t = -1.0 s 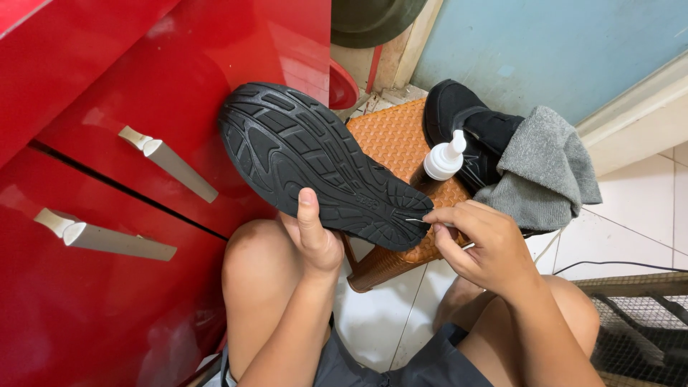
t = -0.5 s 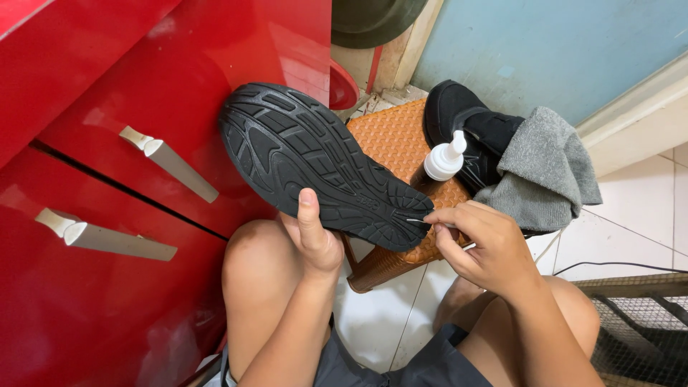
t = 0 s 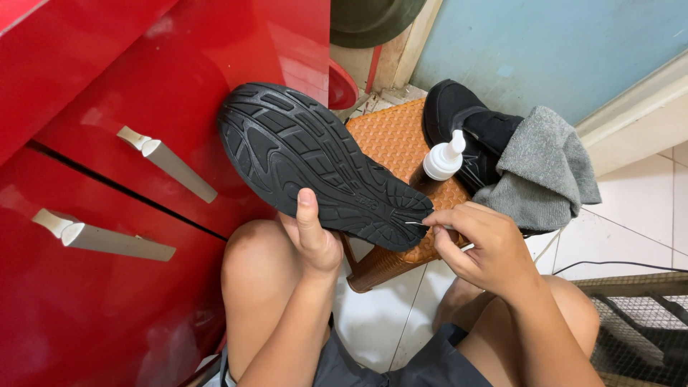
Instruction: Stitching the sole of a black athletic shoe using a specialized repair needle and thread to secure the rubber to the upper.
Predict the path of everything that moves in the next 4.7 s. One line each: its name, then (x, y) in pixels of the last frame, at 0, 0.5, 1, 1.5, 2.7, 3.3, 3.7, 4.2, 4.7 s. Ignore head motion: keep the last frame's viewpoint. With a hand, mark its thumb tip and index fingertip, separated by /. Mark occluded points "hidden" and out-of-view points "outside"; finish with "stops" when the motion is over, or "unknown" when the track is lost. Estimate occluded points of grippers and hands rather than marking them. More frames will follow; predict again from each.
thin metal repair needle: (416, 224) (417, 222) (415, 218) (387, 225) (372, 232) stops
right hand: (437, 223)/(424, 226) (437, 223)/(423, 226) (439, 220)/(423, 220) (411, 233)/(396, 227) (398, 238)/(381, 230) stops

